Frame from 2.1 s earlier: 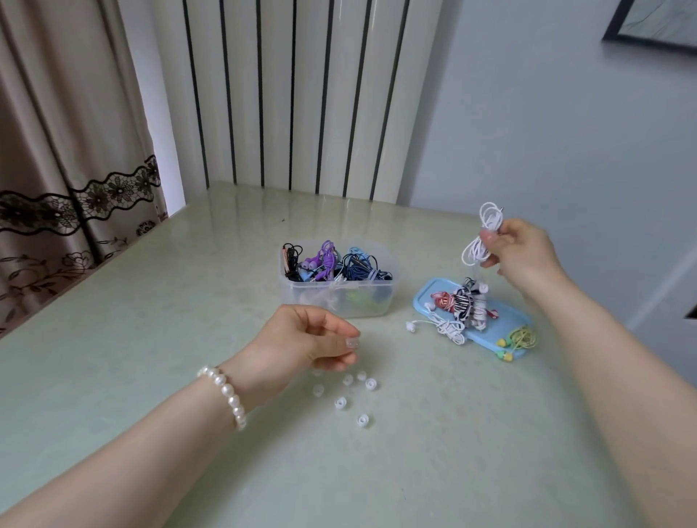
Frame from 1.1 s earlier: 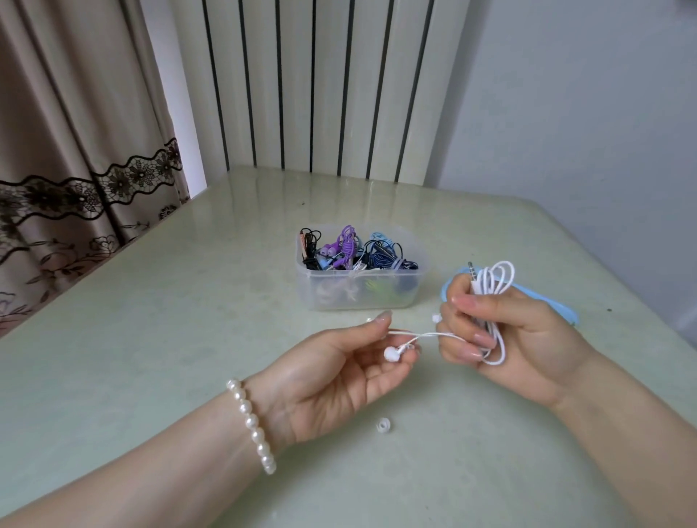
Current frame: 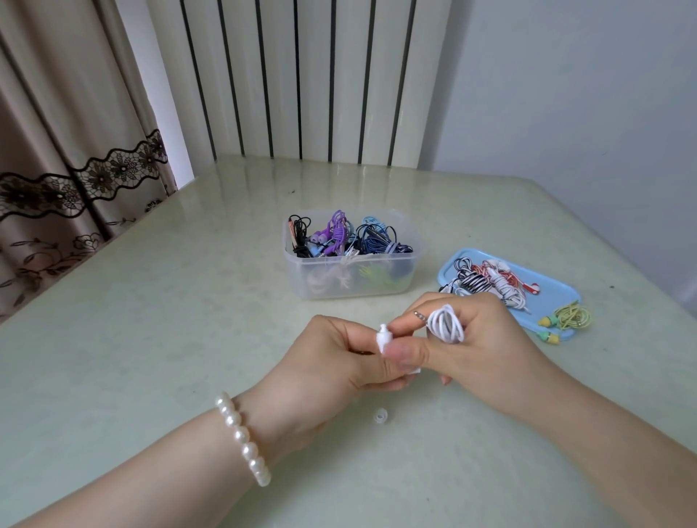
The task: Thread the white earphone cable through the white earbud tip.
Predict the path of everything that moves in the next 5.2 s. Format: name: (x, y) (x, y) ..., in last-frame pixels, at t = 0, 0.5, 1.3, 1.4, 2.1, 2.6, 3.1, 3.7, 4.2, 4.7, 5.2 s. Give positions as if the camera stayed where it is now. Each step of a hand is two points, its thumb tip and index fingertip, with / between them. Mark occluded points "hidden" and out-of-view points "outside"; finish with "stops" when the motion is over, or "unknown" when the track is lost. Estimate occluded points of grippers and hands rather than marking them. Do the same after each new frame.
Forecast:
white coiled earphones: (441, 326) (504, 288) (478, 317) (475, 318) (465, 314) (453, 318) (450, 333) (438, 346) (462, 321) (454, 326) (470, 315)
white earbud tip: hidden (391, 320) (400, 322) (398, 322) (397, 326) (394, 326) (394, 324) (387, 324) (393, 305) (389, 312) (384, 312)
left hand: (420, 372)/(426, 366) (391, 336)/(398, 318) (391, 335)/(407, 320) (391, 334)/(408, 318) (388, 337)/(403, 327) (387, 340)/(397, 332) (390, 345)/(401, 332) (384, 334)/(391, 331) (383, 324)/(392, 311) (384, 322)/(393, 312) (374, 293)/(394, 309)
right hand: (387, 353)/(378, 340) (443, 258)/(432, 270) (439, 308)/(421, 333) (428, 309)/(414, 335) (418, 308)/(409, 330) (401, 315)/(397, 336) (409, 318)/(391, 329) (398, 313)/(388, 332) (416, 300)/(406, 328) (405, 312)/(399, 338) (420, 302)/(407, 309)

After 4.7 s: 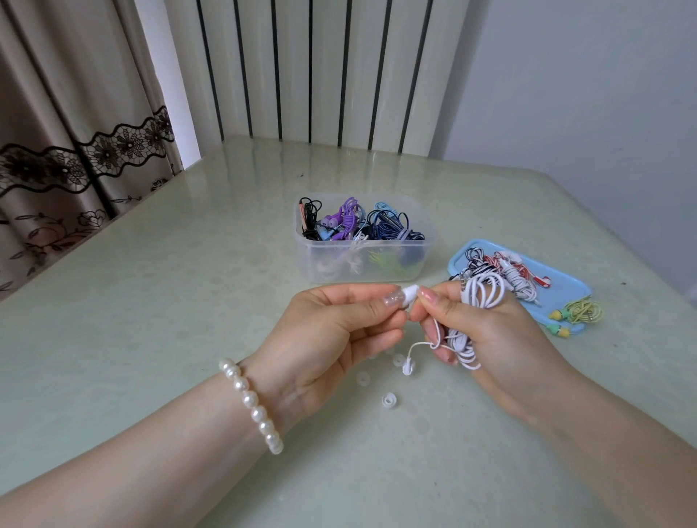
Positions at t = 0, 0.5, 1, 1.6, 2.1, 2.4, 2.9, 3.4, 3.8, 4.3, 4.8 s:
white coiled earphones: (470, 314) (487, 304) (511, 292) (472, 315) (531, 284) (502, 299) (492, 305) (498, 306) (482, 314) (477, 312) (460, 328)
white earbud tip: (404, 297) (399, 298) (400, 340) (451, 335) (495, 331) (466, 343) (460, 349) (454, 356) (451, 355) (451, 353) (436, 310)
white earbud tip: (390, 401) (390, 401) (390, 401) (390, 401) (390, 401) (390, 401) (401, 389) (405, 316) (408, 319) (413, 319) (415, 314)
left hand: (399, 307)/(406, 298) (389, 278)/(409, 295) (412, 311)/(424, 326) (415, 329)/(418, 328) (391, 295)/(400, 307) (393, 362)/(399, 354) (400, 385)/(404, 383) (401, 322)/(406, 313) (402, 325)/(406, 316) (404, 329)/(410, 320) (406, 323)/(418, 305)
right hand: (421, 298)/(413, 324) (437, 288)/(422, 295) (463, 318)/(460, 284) (401, 345)/(405, 318) (462, 277)/(452, 284) (442, 306)/(442, 309) (427, 313)/(427, 318) (426, 306)/(426, 312) (418, 318)/(415, 324) (417, 316)/(421, 325) (425, 311)/(417, 304)

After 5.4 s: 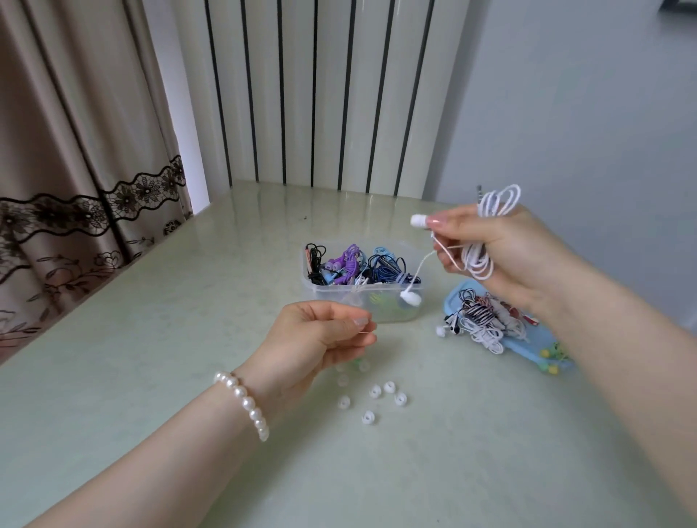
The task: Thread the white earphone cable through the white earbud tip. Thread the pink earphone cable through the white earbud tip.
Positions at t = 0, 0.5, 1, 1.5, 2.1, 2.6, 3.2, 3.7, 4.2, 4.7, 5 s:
white coiled earphones: (485, 231) (366, 240) (338, 263) stops
pink earphones with red earbuds: (509, 311) (509, 311) (509, 311) (509, 311) (509, 311) (495, 304) (508, 285) (545, 253) (497, 230) (499, 305) (466, 382)
white tightly wound earphones: (507, 320) (507, 320) (507, 320) (507, 320) (507, 320) (507, 320) (511, 310) (503, 303) (499, 302) (493, 302) (489, 302)
left hand: (364, 326)/(371, 322) (351, 324)/(357, 319) (354, 332)/(360, 327) (370, 341)/(376, 343) (378, 340)/(384, 341) (381, 342)/(386, 345) (383, 340)/(388, 343) (385, 339)/(388, 340) (395, 318)/(403, 300) (412, 359)/(432, 355) (418, 367)/(441, 373)
right hand: (424, 229)/(418, 233) (335, 259)/(343, 252) (355, 279)/(352, 266) (507, 294)/(509, 290) (510, 303)/(513, 299) (494, 308)/(479, 298) (514, 296)/(505, 274) (507, 254)/(512, 243) (466, 203)/(459, 220) (433, 298)/(454, 280) (419, 403)/(416, 372)

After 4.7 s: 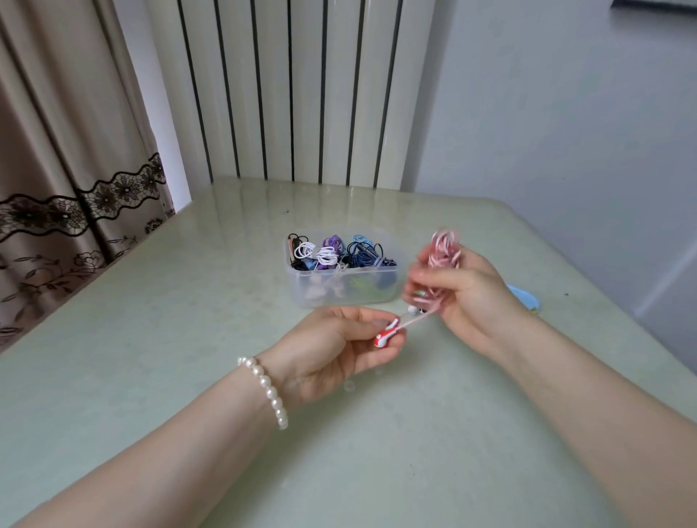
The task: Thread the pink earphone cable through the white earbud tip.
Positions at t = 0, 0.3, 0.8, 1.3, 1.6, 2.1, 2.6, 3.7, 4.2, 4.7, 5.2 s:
pink earphones with red earbuds: (441, 267) (422, 337) (432, 358) (432, 348) (434, 358) (450, 375) (448, 373) (442, 364) (439, 368) stops
white earbud tip: (379, 368) (379, 368) (379, 368) (379, 368) (379, 368) (379, 368) (379, 368) (398, 330) (393, 336) stops
left hand: (386, 330)/(404, 326) (392, 338)/(414, 343) (393, 356)/(407, 336) (398, 370)/(408, 361) (391, 351)/(392, 342) (400, 346)/(399, 349) (357, 312)/(362, 312) (391, 338)/(400, 333) (389, 346)/(402, 344) stops
right hand: (403, 275)/(420, 257) (393, 369)/(390, 342) (400, 391)/(399, 371) (404, 368)/(408, 365) (405, 361)/(403, 336) (402, 328)/(398, 334) (407, 331)/(403, 311) (416, 329)/(404, 319) (405, 335)/(398, 327) stops

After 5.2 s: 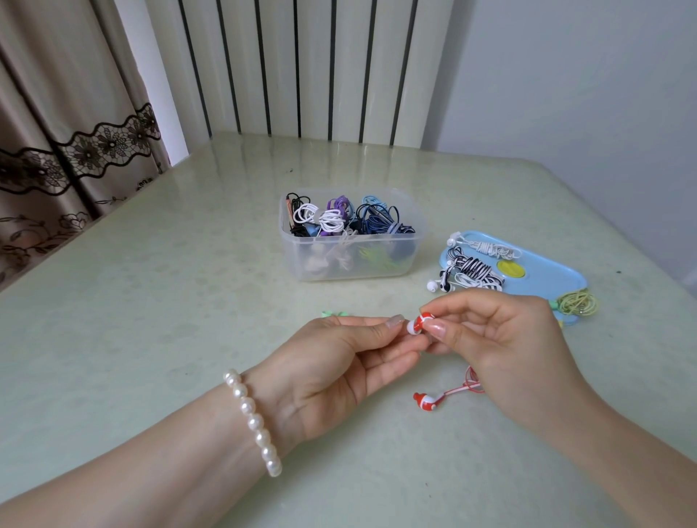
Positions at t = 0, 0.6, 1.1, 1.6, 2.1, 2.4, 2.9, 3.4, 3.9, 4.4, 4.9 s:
pink earphones with red earbuds: (472, 379) (465, 383) (462, 374) (476, 368) (468, 373) (476, 373) (458, 374) (480, 373) (474, 369) (463, 372) (473, 376)
white earbud tip: (413, 328) (415, 318) (415, 302) (424, 300) (419, 304) (423, 301) (420, 307) (418, 313) (407, 344) (407, 345) hidden
white earbud tip: (352, 379) (352, 379) (352, 379) (352, 379) (352, 379) (352, 379) (352, 379) (352, 379) (352, 379) (374, 354) (400, 326)
left hand: (407, 333)/(425, 335) (404, 329)/(431, 327) (402, 319)/(431, 312) (406, 311)/(436, 305) (404, 316)/(436, 311) (408, 313)/(427, 311) (423, 320)/(424, 314) (399, 305)/(401, 298) (337, 338)/(344, 334) (365, 382)/(372, 358) (402, 345)/(401, 332)
right hand: (421, 324)/(417, 319) (422, 314)/(418, 313) (421, 306)/(420, 296) (432, 302)/(433, 288) (430, 305)/(416, 295) (435, 310)/(425, 295) (435, 322)/(412, 322) (418, 313)/(424, 308) (408, 354)/(409, 345) (408, 389)/(407, 389) (436, 332)/(421, 328)

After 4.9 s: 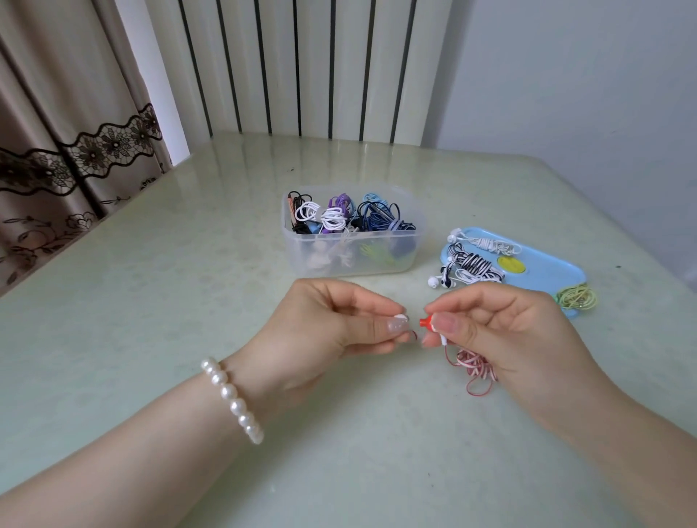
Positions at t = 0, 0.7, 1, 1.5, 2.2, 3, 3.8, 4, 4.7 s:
pink earphones with red earbuds: (474, 367) (473, 358) (472, 360) (468, 359) (451, 353) (464, 333) (448, 346) (444, 350) (466, 330)
white earbud tip: (402, 320) (415, 325) (416, 329) (416, 330) (415, 333) (410, 332) (410, 321) (410, 318) (414, 312)
left hand: (404, 338)/(404, 326) (410, 334)/(419, 327) (411, 337)/(418, 326) (409, 332)/(416, 325) (408, 344)/(419, 333) (406, 346)/(413, 329) (428, 342)/(445, 336) (414, 332)/(432, 326) (413, 321)/(426, 317)
right hand: (438, 325)/(423, 321) (436, 311)/(423, 316) (429, 314)/(420, 319) (423, 307)/(421, 321) (414, 315)/(414, 328) (410, 316)/(407, 326) (425, 303)/(413, 302) (410, 307)/(407, 303) (417, 326)/(417, 298)

